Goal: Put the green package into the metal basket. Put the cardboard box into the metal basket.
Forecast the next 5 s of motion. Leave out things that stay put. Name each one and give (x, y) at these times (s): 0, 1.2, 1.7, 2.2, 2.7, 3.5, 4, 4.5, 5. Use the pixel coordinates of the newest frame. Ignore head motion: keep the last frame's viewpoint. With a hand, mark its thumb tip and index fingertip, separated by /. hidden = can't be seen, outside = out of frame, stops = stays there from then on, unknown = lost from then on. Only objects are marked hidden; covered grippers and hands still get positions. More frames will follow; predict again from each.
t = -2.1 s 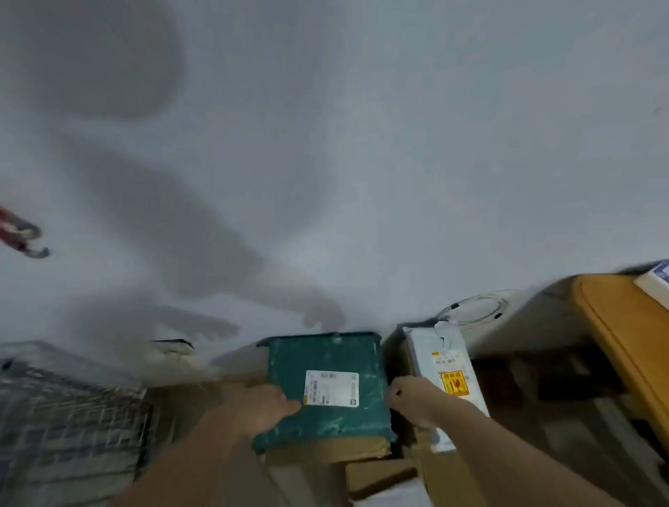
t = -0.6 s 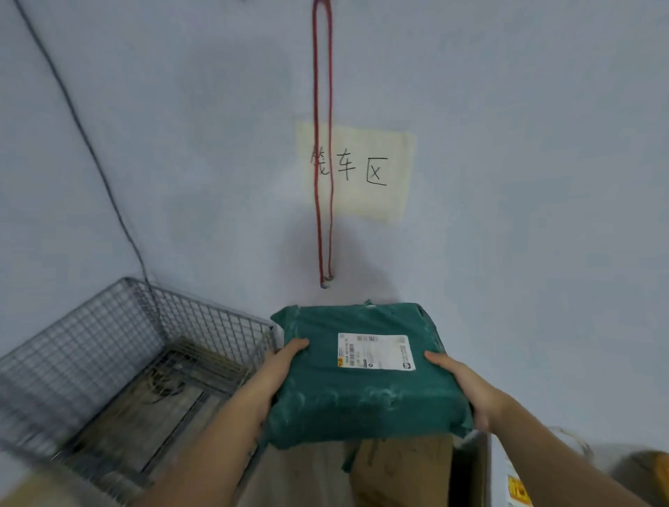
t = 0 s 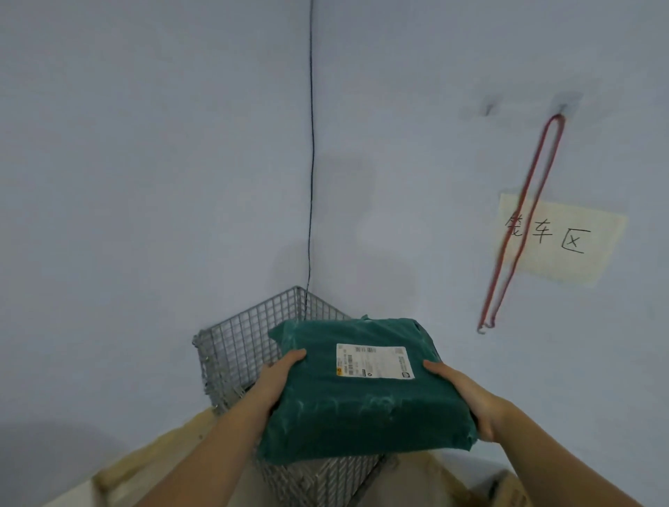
green plastic mailer package: (366, 385) (236, 298) (268, 285) (284, 288) (296, 347) (296, 367) stops
left hand: (309, 352)/(292, 363) (196, 273)/(198, 295) (240, 262)/(244, 275) (271, 267)/(271, 277) (281, 338)/(273, 335) (283, 359)/(286, 353) (286, 343)/(292, 339) (317, 247)/(332, 247) (302, 296)/(329, 299)
right hand: (422, 364)/(413, 383) (258, 278)/(259, 292) (285, 271)/(286, 285) (292, 280)/(302, 294) (291, 350)/(298, 361) (288, 380)/(292, 381) (304, 346)/(316, 350) (321, 272)/(337, 279) (288, 331)/(314, 354)

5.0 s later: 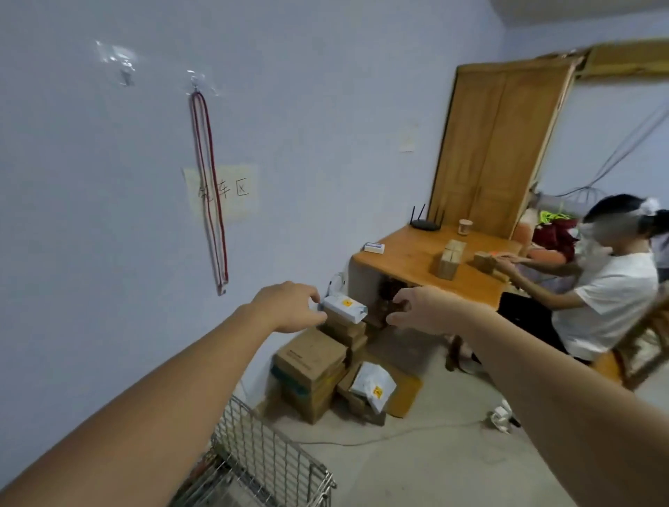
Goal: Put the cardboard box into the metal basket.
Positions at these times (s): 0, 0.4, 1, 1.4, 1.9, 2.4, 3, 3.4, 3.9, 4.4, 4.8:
cardboard box with printed appliance drawing: (310, 355) (310, 355) (310, 355) (310, 355) (310, 355) (311, 363) (311, 377) (296, 334) (280, 307) (319, 408) outside
left hand: (327, 314)/(320, 300) (377, 304)/(367, 296) (366, 277)/(357, 278) (357, 279)/(347, 282) (328, 297)/(323, 303) (308, 333)/(311, 334) (299, 348)/(301, 360) (295, 300)/(301, 309) (335, 270)/(332, 284) (445, 357)/(427, 374) outside
right hand: (384, 316)/(394, 304) (422, 303)/(425, 292) (400, 270)/(398, 266) (378, 264)/(373, 263) (343, 283)/(341, 285) (321, 319)/(325, 323) (319, 336)/(325, 338) (313, 280)/(317, 286) (317, 239)/(311, 252) (354, 287)/(348, 301) (351, 366)/(341, 384)

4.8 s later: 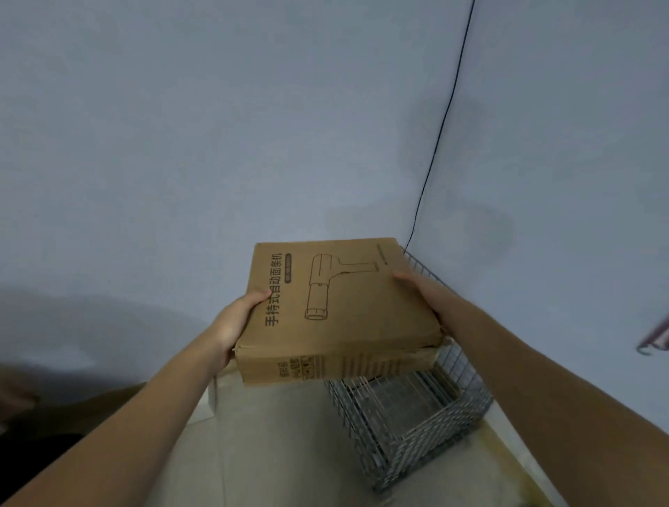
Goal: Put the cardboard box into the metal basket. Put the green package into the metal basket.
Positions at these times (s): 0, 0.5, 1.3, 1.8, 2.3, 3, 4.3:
cardboard box with printed appliance drawing: (334, 305) (336, 249) (400, 247) (412, 304) (408, 359) (407, 363) hidden
left hand: (269, 292)/(279, 305) (285, 214)/(293, 230) (378, 204)/(380, 216) (406, 259)/(400, 273) (403, 323)/(396, 331) (397, 335)/(387, 333) (440, 279)/(465, 284)
right hand: (392, 270)/(391, 284) (367, 222)/(372, 240) (411, 230)/(421, 244) (421, 297)/(429, 311) (417, 353)/(423, 367) (414, 369)/(425, 380) (433, 312)/(463, 343)

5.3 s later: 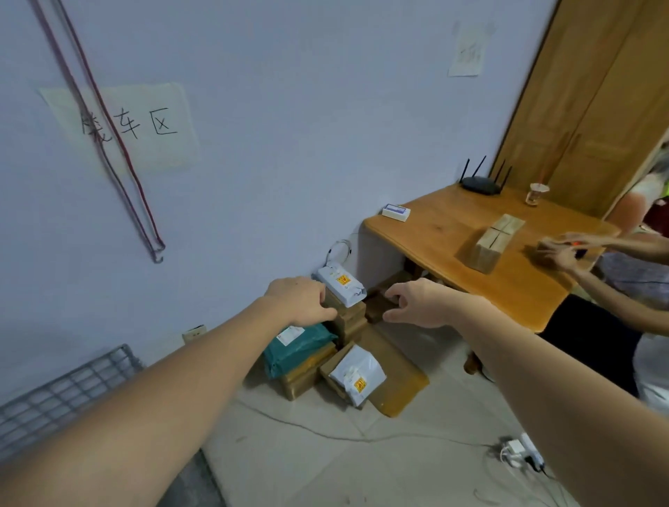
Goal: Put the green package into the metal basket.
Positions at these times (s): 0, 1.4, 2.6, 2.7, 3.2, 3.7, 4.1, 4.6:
green plastic mailer package: (297, 345) (291, 333) (254, 287) (244, 281) (180, 371) outside outside hidden
left hand: (334, 309)/(319, 303) (273, 314)/(268, 326) (232, 276)/(230, 292) (228, 267)/(217, 296) (177, 411)/(177, 431) unknown
right hand: (381, 315)/(386, 295) (306, 307)/(311, 310) (278, 244)/(282, 253) (273, 234)/(272, 246) (222, 264)/(216, 291) outside outside outside

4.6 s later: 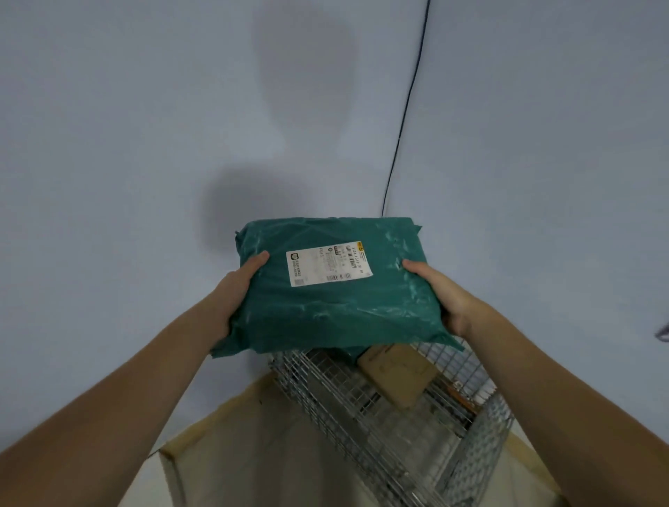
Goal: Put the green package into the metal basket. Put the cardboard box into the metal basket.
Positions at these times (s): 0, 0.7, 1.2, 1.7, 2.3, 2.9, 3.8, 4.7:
green plastic mailer package: (332, 282) (380, 267) (349, 334) (328, 366) (321, 367) (317, 366) stops
left hand: (272, 251)/(280, 272) (358, 234)/(356, 240) (347, 304)/(339, 305) (338, 342)/(339, 337) (342, 351)/(347, 345) (334, 359)/(342, 343) (373, 255)/(371, 253) outside
right hand: (402, 262)/(389, 277) (410, 281)/(422, 291) (366, 333)/(373, 359) (321, 380)/(320, 383) (301, 371)/(296, 376) (327, 378)/(337, 384) (430, 317)/(440, 333) outside

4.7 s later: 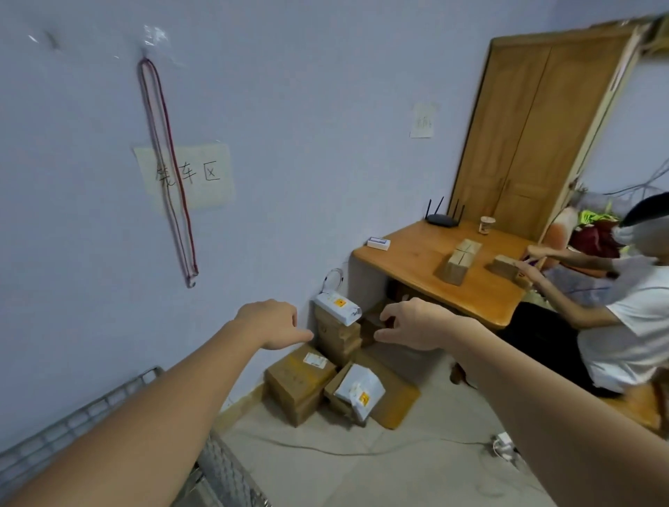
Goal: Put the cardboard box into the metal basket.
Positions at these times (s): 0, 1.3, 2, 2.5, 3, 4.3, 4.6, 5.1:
cardboard box with yellow tape: (300, 373) (300, 373) (300, 378) (288, 366) (278, 301) (106, 497) outside outside
left hand: (314, 333)/(292, 330) (310, 289)/(299, 297) (291, 376)/(286, 394) (275, 362)/(277, 367) (269, 286)/(269, 304) outside outside outside
right hand: (373, 333)/(381, 317) (339, 279)/(339, 282) (314, 359)/(320, 357) (308, 346)/(314, 343) (303, 270)/(303, 279) (166, 380)/(157, 398) (36, 422)/(37, 437) outside

